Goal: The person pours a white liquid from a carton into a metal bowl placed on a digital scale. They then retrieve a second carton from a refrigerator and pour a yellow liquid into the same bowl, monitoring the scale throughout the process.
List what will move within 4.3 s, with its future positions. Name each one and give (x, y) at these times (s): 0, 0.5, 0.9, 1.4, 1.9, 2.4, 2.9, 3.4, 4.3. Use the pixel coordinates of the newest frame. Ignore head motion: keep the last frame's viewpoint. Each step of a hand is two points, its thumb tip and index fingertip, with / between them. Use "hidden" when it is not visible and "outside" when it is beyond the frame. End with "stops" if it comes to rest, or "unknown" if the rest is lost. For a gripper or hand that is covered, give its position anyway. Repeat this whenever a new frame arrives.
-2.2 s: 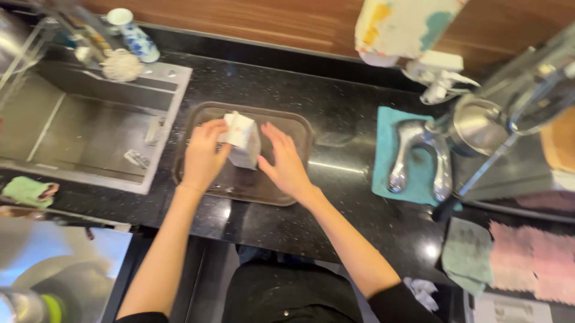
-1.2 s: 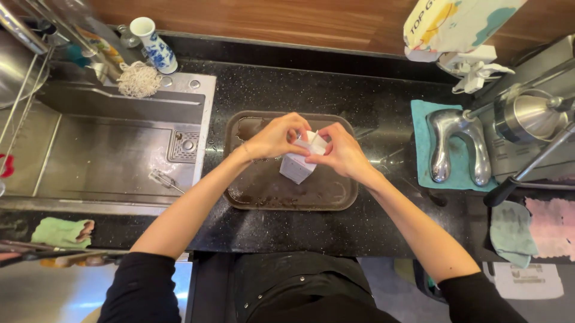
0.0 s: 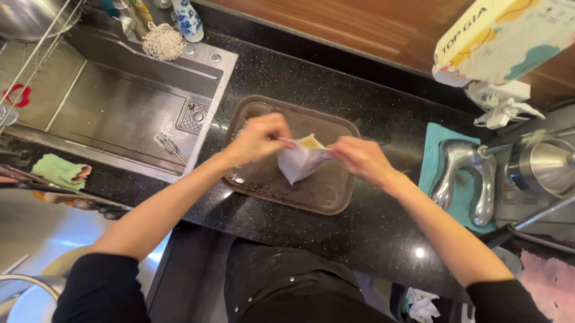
white and blue cream carton: (302, 160) (310, 171) (308, 171) (311, 175) (291, 176) (279, 165) (179, 199) (56, 264) (18, 289)
left hand: (299, 151)/(289, 146) (309, 164)/(293, 165) (304, 162)/(293, 165) (289, 169)/(279, 174) (271, 164)/(264, 167) (229, 170)/(234, 173) (174, 281)/(162, 267) outside outside
right hand: (328, 155)/(331, 157) (299, 188)/(333, 146) (305, 168)/(321, 177) (334, 179)/(339, 180) (294, 197)/(305, 165) (285, 189)/(294, 158) (201, 226)/(192, 181) (79, 265)/(31, 257) (56, 300)/(10, 268)

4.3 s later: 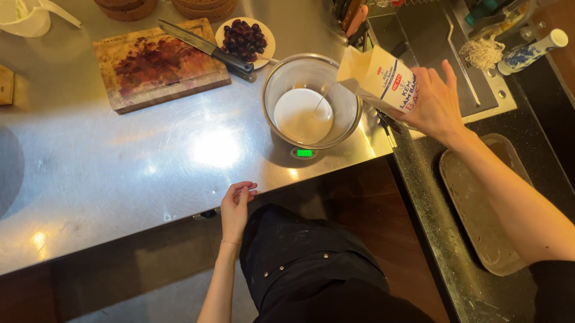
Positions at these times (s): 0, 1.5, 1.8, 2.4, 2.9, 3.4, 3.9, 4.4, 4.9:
white and blue cream carton: (388, 86) (404, 92) (416, 89) (420, 93) (418, 105) (412, 101) (416, 107) stops
left hand: (245, 188)/(252, 186) (263, 181)/(258, 169) (263, 181)/(260, 171) (251, 161)/(240, 128) (254, 160)/(245, 143) (312, 177)/(306, 161) (314, 179)/(311, 163) (275, 176)/(271, 165) (256, 169)/(240, 133)
right hand: (386, 112)/(411, 73) (397, 118)/(425, 82) (401, 118)/(437, 84) (400, 119)/(442, 91) (391, 125)/(436, 107) (387, 123)/(431, 105) (391, 130)/(436, 110) stops

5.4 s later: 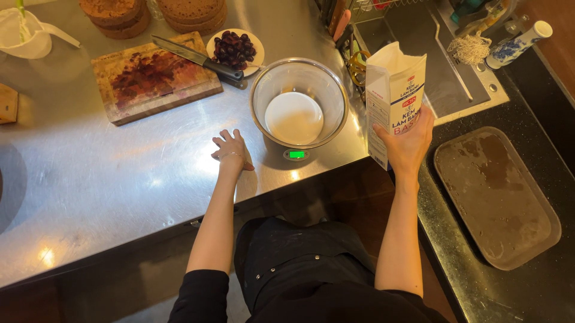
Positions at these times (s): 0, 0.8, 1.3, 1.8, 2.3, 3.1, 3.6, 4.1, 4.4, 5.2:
white and blue cream carton: (394, 104) (391, 110) (395, 110) (400, 109) (416, 110) (395, 93) (387, 89) (392, 87) stops
left hand: (253, 172)/(235, 139) (252, 170)/(234, 131) (252, 168)/(234, 132) (253, 166)/(235, 130) (248, 154)/(234, 132) (251, 163)/(237, 133) (258, 170)/(238, 131) stops
right hand: (376, 127)/(415, 103) (372, 132)/(411, 109) (376, 134)/(416, 110) (383, 133)/(424, 110) (387, 130)/(434, 114) (396, 97)/(393, 77) (391, 91)/(384, 74) (389, 89)/(385, 70) (386, 92)/(387, 74) (394, 91)/(385, 76)

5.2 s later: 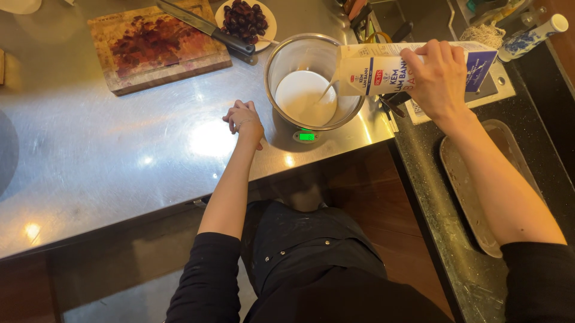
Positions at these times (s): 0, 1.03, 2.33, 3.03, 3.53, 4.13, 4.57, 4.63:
white and blue cream carton: (411, 69) (408, 63) (400, 65) (405, 61) (401, 73) (405, 72) (411, 68) (411, 67)
right hand: (412, 73)/(406, 55) (406, 71)/(409, 45) (404, 80)/(415, 49) (396, 86)/(429, 55) (400, 86)/(409, 56) (407, 74)/(398, 55) (407, 60)/(399, 52) (408, 58)/(399, 52)

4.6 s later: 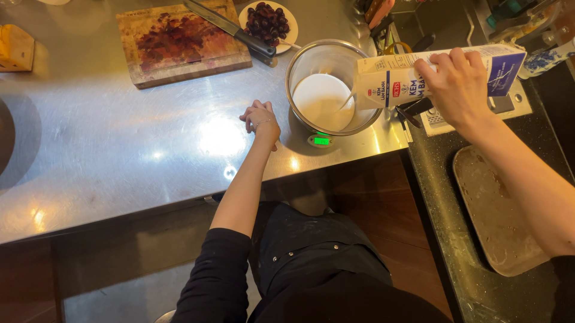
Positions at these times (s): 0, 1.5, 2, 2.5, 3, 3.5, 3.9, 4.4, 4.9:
white and blue cream carton: (434, 77) (410, 74) (442, 66) (414, 74) (432, 80) (434, 81) (427, 80) (424, 67) (418, 80)
right hand: (432, 68)/(423, 61) (411, 99)/(437, 64) (424, 92)/(465, 55) (424, 95)/(441, 63) (438, 76)/(426, 63) (436, 77)/(427, 65) (429, 92)/(433, 61) (416, 99)/(448, 65) (418, 106)/(445, 68)

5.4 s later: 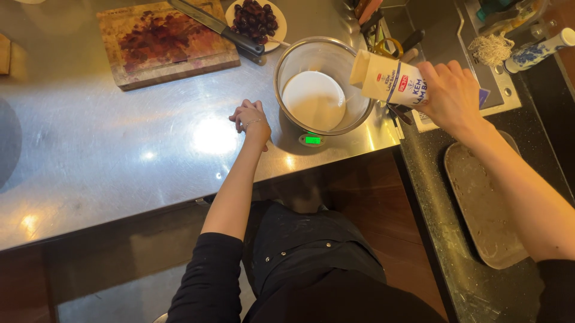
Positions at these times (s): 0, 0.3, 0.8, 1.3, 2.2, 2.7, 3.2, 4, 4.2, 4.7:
white and blue cream carton: (411, 84) (419, 84) (423, 82) (409, 79) (439, 69) (532, 155) outside outside outside outside
left hand: (266, 152)/(249, 109) (266, 152)/(249, 110) (265, 152)/(249, 110) (265, 151)/(248, 110) (301, 93)/(306, 86) outside outside outside outside (564, 257)/(564, 244)
right hand: (411, 103)/(424, 72) (425, 91)/(421, 69) (420, 90)/(419, 64) (411, 102)/(426, 63) (420, 99)/(458, 63) (489, 163)/(542, 163) (551, 213)/outside outside outside outside

